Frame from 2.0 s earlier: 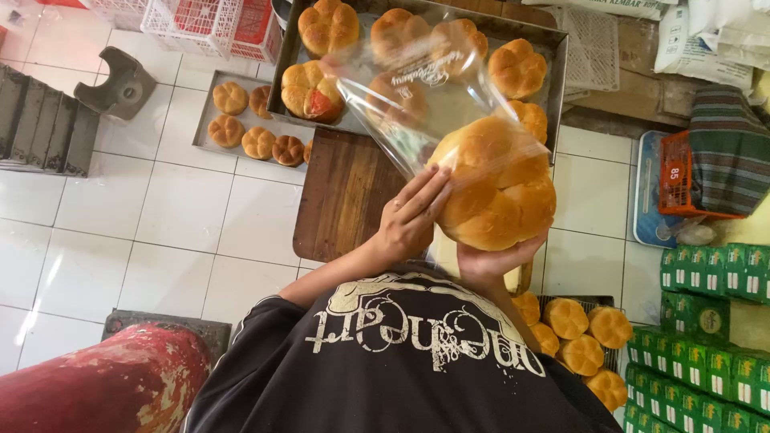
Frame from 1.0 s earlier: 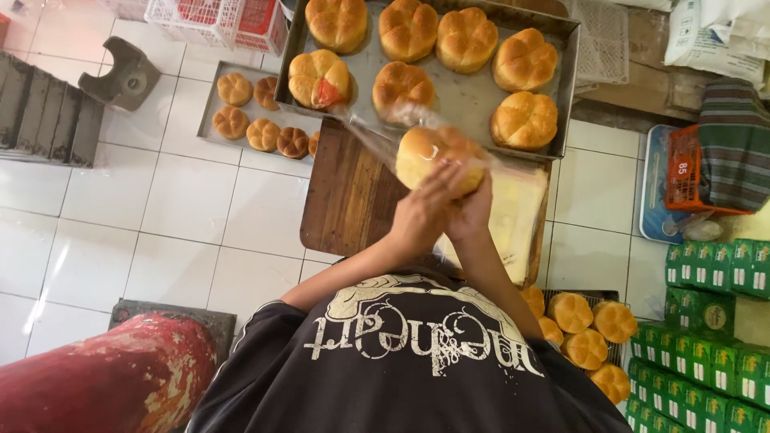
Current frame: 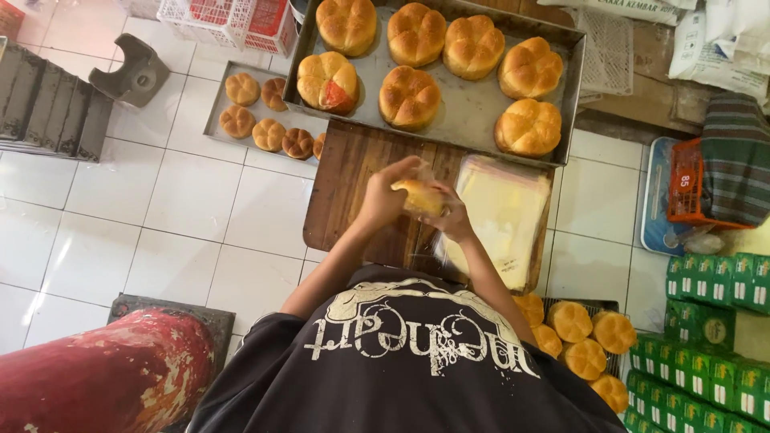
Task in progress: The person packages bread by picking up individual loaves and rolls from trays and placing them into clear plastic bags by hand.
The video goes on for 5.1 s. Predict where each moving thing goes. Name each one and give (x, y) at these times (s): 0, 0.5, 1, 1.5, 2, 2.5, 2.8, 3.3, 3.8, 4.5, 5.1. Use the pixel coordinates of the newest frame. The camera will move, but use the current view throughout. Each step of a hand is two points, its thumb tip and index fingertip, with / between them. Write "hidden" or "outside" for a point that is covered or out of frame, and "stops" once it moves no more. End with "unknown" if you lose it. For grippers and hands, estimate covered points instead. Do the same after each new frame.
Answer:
golden flower-shaped bread loaf: (420, 197) (413, 210) (424, 213) (430, 219) (466, 255) (528, 305) (513, 276) (447, 234) (389, 229) (399, 222) (399, 218)
clear printed plastic bag: (420, 195) (416, 197) (426, 202) (433, 211) (473, 246) (528, 293) (518, 269) (474, 238) (391, 215) (399, 216) (399, 218)
left hand: (401, 194)/(416, 154) (401, 188)/(409, 180) (402, 184)/(410, 174) (402, 197)/(412, 189) (428, 196)/(437, 189) (437, 220)/(461, 193) (435, 211)/(438, 179) (400, 173)/(413, 149) (367, 166)/(375, 150) (364, 188)/(367, 180) (366, 190)/(369, 191)
right hand: (412, 223)/(429, 180) (459, 193)/(450, 172) (460, 184)/(455, 183) (456, 191)/(451, 190) (484, 182)/(499, 177) (472, 186)/(471, 182) (671, 181)/(688, 182) (483, 212)/(494, 186) (456, 199)/(450, 180) (445, 187)/(439, 184) (437, 202)/(431, 201)

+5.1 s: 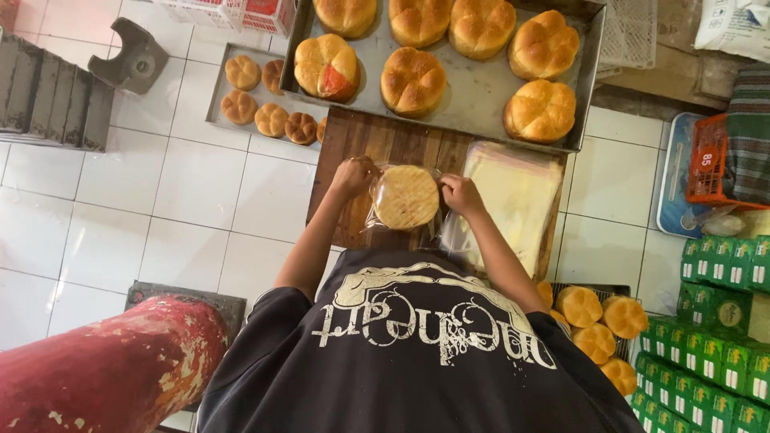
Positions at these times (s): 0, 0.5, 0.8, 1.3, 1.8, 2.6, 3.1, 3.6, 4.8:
golden flower-shaped bread loaf: (405, 197) (421, 184) (501, 104) (504, 95) (481, 76) stops
clear printed plastic bag: (405, 197) (421, 182) (501, 104) (504, 95) (481, 76) stops
clear printed plastic bag: hidden hidden hidden hidden hidden (470, 199) (471, 198) (463, 187) (493, 133)
left hand: (371, 175)/(374, 176) (394, 162)/(392, 158) (448, 82)/(444, 77) (445, 145)/(443, 134) (467, 173)/(470, 164) (448, 180)/(449, 179) (448, 174)/(453, 170) (463, 206)/(480, 180) (495, 227)/(496, 174)
right hand: (443, 186)/(437, 185) (454, 175)/(459, 171) (526, 115)/(537, 119) (508, 154)/(507, 150) (601, 221)/(592, 221) (477, 209)/(488, 187) (519, 194)/(541, 178) (503, 204)/(526, 136) (527, 171)/(521, 185)

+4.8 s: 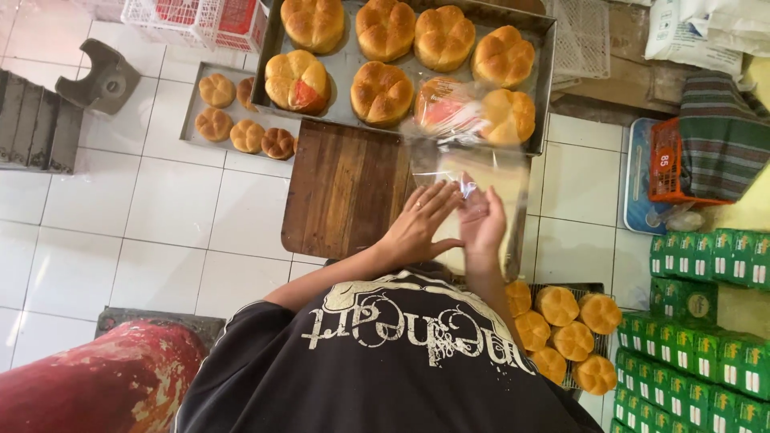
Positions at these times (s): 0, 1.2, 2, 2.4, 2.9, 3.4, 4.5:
golden flower-shaped bread loaf: (507, 117) (488, 128) (498, 116) (460, 195) (458, 163) (473, 168) (460, 165)
clear printed plastic bag: (457, 150) (332, 166) (360, 165) (398, 121) (403, 101) (423, 86) (415, 123)
left hand: (463, 241)/(461, 191) (325, 190)/(333, 159) (351, 178)/(357, 140) (379, 156)/(393, 115) (407, 159)/(431, 130) (418, 198)/(434, 182) (413, 187)/(430, 163)
right hand: (491, 186)/(486, 200) (513, 117)/(519, 132) (519, 122)/(513, 117) (528, 156)/(512, 142) (511, 176)/(487, 161) (530, 187)/(508, 166) (512, 182)/(482, 168)

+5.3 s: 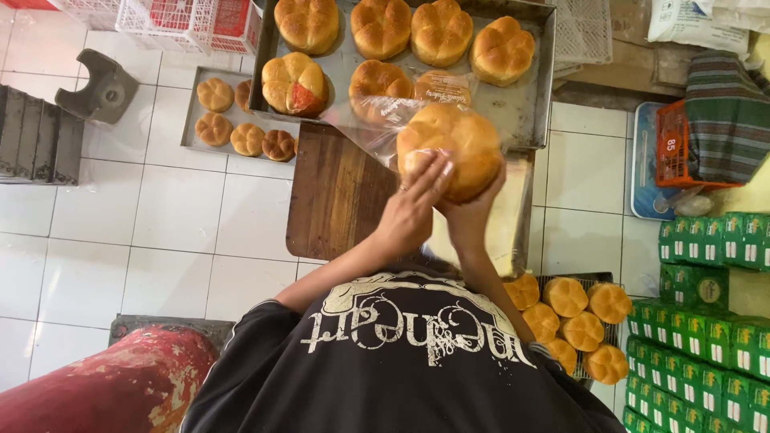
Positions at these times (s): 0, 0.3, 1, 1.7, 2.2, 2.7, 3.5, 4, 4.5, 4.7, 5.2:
golden flower-shaped bread loaf: (449, 152) (418, 164) (384, 178) (401, 200) (386, 199) (400, 210) (417, 214) (423, 235) (426, 249) (429, 244) (406, 222)
clear printed plastic bag: (409, 135) (408, 167) (374, 178) (406, 200) (386, 187) (397, 192) (433, 189) (439, 202) (431, 234) (433, 226) (408, 204)
left hand: (423, 192)/(452, 163) (397, 181)/(412, 136) (414, 202)/(435, 181) (376, 195)/(402, 164) (362, 190)/(366, 175) (369, 168)/(372, 166) (382, 182)/(394, 172) (401, 198)/(419, 170) (406, 223)/(428, 181) (406, 224)/(428, 181) (362, 181)/(367, 155)
right hand: (422, 194)/(497, 156) (425, 193)/(444, 161) (417, 201)/(419, 187) (462, 200)/(469, 181) (392, 220)/(407, 183) (449, 187)/(432, 167) (494, 355)/(502, 367) (458, 207)/(452, 197) (430, 188)/(429, 176) (470, 170)/(460, 173) (648, 191)/(648, 177)

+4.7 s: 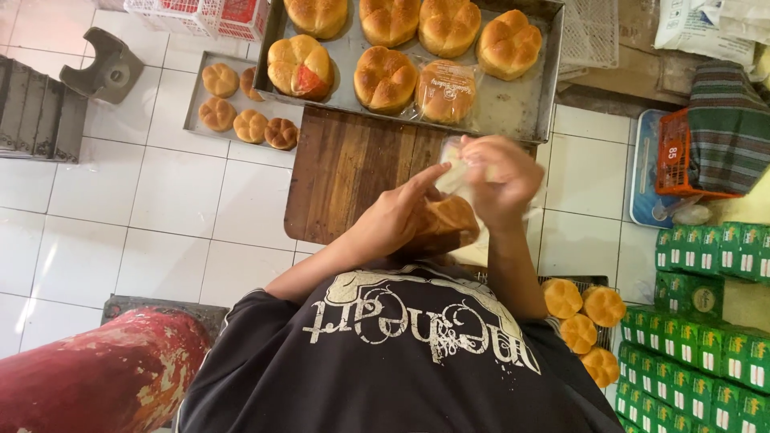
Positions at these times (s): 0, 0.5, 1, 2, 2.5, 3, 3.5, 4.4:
golden flower-shaped bread loaf: (440, 225) (413, 201) (390, 204) (386, 194) (392, 207) (527, 106) (538, 90) (526, 91)
clear printed plastic bag: (445, 207) (416, 183) (390, 185) (386, 194) (392, 204) (527, 106) (538, 90) (526, 91)
left hand: (418, 204)/(443, 161) (374, 162)/(381, 134) (370, 162)/(376, 143) (360, 167)/(359, 173) (368, 179)/(370, 160) (462, 112)/(470, 113) (480, 132)/(483, 134) (451, 176)/(457, 165)
right hand: (486, 150)/(475, 154) (661, 186)/(661, 171) (431, 184)/(429, 173) (429, 184)/(421, 183) (426, 194)/(432, 180) (546, 128)/(547, 125) (538, 149)/(533, 146) (509, 206)/(527, 199)

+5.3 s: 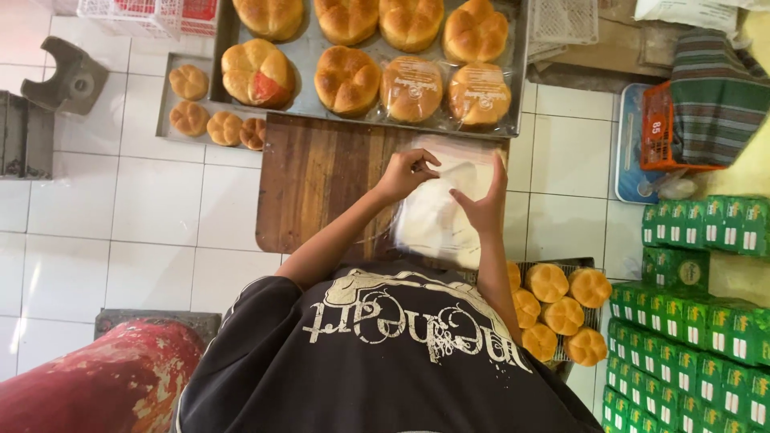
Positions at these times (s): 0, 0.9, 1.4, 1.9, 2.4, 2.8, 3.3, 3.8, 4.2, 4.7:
golden flower-shaped bread loaf: (348, 81) (348, 81) (348, 81) (348, 81) (361, 96) (338, 91) (354, 76) (395, 101) (426, 126) (401, 132)
clear printed plastic bag: (439, 198) (344, 210) (313, 210) (301, 210) (188, 173) (210, 171) (283, 213) (259, 142) (292, 243) (263, 112)
left hand: (439, 178)/(438, 165) (341, 165)/(317, 165) (312, 152)/(286, 154) (309, 197)/(284, 195) (255, 162)/(243, 169) (279, 189)/(272, 173) (288, 183)/(289, 178) (313, 164)/(311, 153) (333, 222)/(334, 215) (295, 172)/(291, 152)
right hand: (450, 191)/(492, 159) (392, 179)/(391, 178) (383, 189)/(385, 192) (399, 115)/(397, 121) (384, 97)/(409, 100) (374, 57)/(380, 87) (401, 76)/(386, 79) (459, 112)/(434, 97) (493, 131)/(468, 110) (474, 132)/(448, 108)

